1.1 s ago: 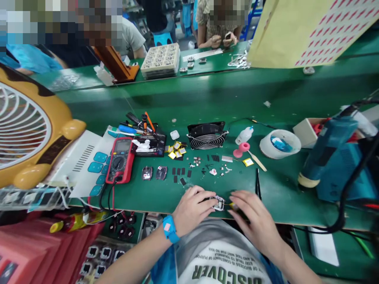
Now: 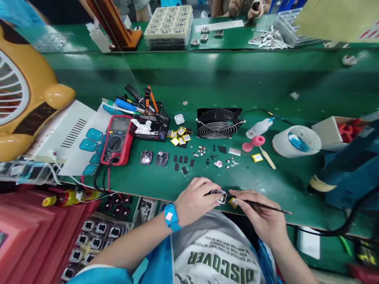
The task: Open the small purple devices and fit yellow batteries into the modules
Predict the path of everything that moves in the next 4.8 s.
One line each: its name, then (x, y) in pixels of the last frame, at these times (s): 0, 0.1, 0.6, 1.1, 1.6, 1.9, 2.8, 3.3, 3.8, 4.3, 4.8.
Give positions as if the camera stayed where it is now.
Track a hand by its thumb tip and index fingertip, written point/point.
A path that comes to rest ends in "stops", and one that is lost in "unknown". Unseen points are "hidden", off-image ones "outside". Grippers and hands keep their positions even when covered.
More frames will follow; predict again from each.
black tweezers: (262, 206) (257, 207) (254, 207) (260, 211) (258, 213) (256, 212) (257, 217) (258, 216) (267, 205) (247, 205) (248, 204)
left hand: (221, 200)/(222, 197) (222, 201)/(222, 197) (217, 201)/(222, 197) (218, 200)/(221, 196) (220, 197)/(221, 194) (219, 197)/(222, 194) (218, 198)/(221, 193) (219, 198)/(221, 193) (216, 200)/(219, 190) (216, 199)/(209, 201) (215, 197)/(210, 201)
right hand: (235, 197)/(232, 202) (231, 198)/(229, 203) (232, 197)/(226, 202) (235, 200)/(230, 205) (235, 201)/(226, 204) (233, 200)/(226, 203) (234, 204)/(224, 203) (235, 203)/(225, 205) (239, 196)/(234, 202) (227, 197)/(222, 201) (228, 196)/(221, 201)

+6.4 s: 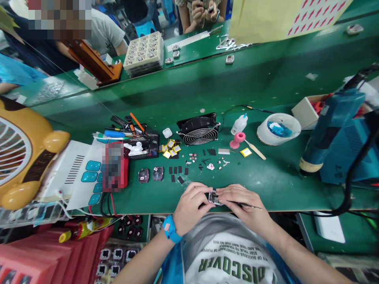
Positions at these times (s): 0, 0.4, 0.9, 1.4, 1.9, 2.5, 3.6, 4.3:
small purple device module: (214, 198) (217, 198) (216, 197) (214, 196) (216, 205) (212, 198) (222, 200) (222, 198)
yellow-edged battery: hidden hidden hidden (233, 197) (231, 200) (230, 203) (229, 207) (234, 199)
black tweezers: (240, 204) (241, 202) (237, 200) (256, 175) (253, 180) stops
left hand: (216, 202)/(209, 207) (216, 202)/(213, 201) (210, 200)/(216, 197) (209, 203)/(217, 189) (216, 205)/(210, 187) (217, 200)/(213, 185) (218, 206)/(228, 193) (213, 203)/(223, 197)
right hand: (221, 199)/(212, 205) (224, 199)/(218, 202) (221, 196)/(215, 202) (248, 176)/(252, 183) (228, 208)/(215, 207) (230, 208)/(224, 203) (228, 211)/(220, 214) (232, 200)/(227, 205)

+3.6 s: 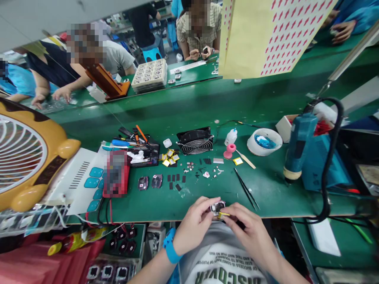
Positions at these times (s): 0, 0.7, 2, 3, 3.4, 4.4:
yellow-edged battery: (224, 215) (228, 207) (230, 213) (213, 222) stops
black tweezers: (246, 188) (246, 188) (246, 188) (246, 188) (244, 184) (243, 213)
left hand: (213, 213)/(223, 201) (209, 211)/(218, 205) (213, 208)/(216, 212) (206, 213)/(219, 215) stops
right hand: (223, 216)/(215, 219) (226, 206)/(221, 211) (226, 210)/(223, 215) (232, 205)/(225, 206) (245, 186)/(247, 197) (223, 207)/(220, 213)

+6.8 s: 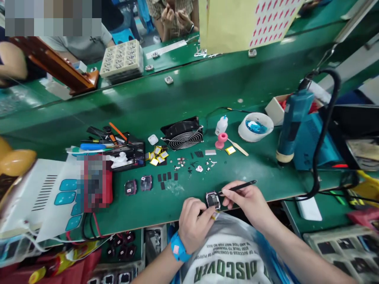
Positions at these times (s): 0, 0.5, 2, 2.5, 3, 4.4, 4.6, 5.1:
small purple device module: (213, 200) (213, 200) (212, 200) (213, 203) (214, 203) (213, 211) (212, 210) (207, 206)
yellow-edged battery: (216, 215) (215, 214) (211, 214) (219, 213) (216, 209) (215, 213) (214, 213) (205, 205)
black tweezers: (238, 187) hidden (249, 182) stops
left hand: (207, 208)/(214, 209) (205, 209)/(215, 208) (197, 206)/(212, 209) (210, 209)/(217, 195) (215, 213)/(216, 195) (223, 214)/(213, 206) (220, 214)/(211, 207) (211, 209)/(209, 208)

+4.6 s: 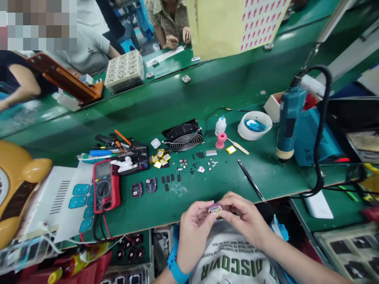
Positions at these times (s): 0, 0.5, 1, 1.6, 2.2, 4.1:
small purple device module: (214, 209) (210, 205) (200, 199) (203, 197) (202, 200) (199, 197)
yellow-edged battery: (217, 211) (208, 204) (200, 198) (203, 198) (202, 200) (199, 196)
left hand: (223, 213)/(214, 207) (214, 208)/(212, 207) (198, 198)/(204, 197) (200, 197)/(206, 199) (201, 206)/(206, 200) (194, 202)/(201, 192)
right hand: (216, 209)/(214, 212) (215, 203)/(212, 212) (214, 197)/(212, 210) (208, 194)/(208, 208) (214, 203)/(206, 206) (214, 205)/(202, 196)

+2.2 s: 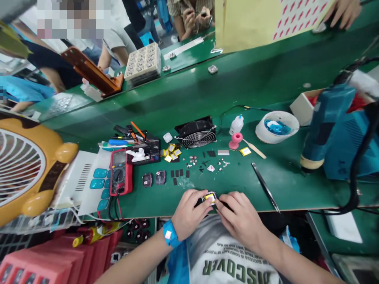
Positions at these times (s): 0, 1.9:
left hand: (207, 204)/(213, 199) (200, 199)/(208, 191)
right hand: (221, 203)/(212, 205) (221, 205)/(210, 195)

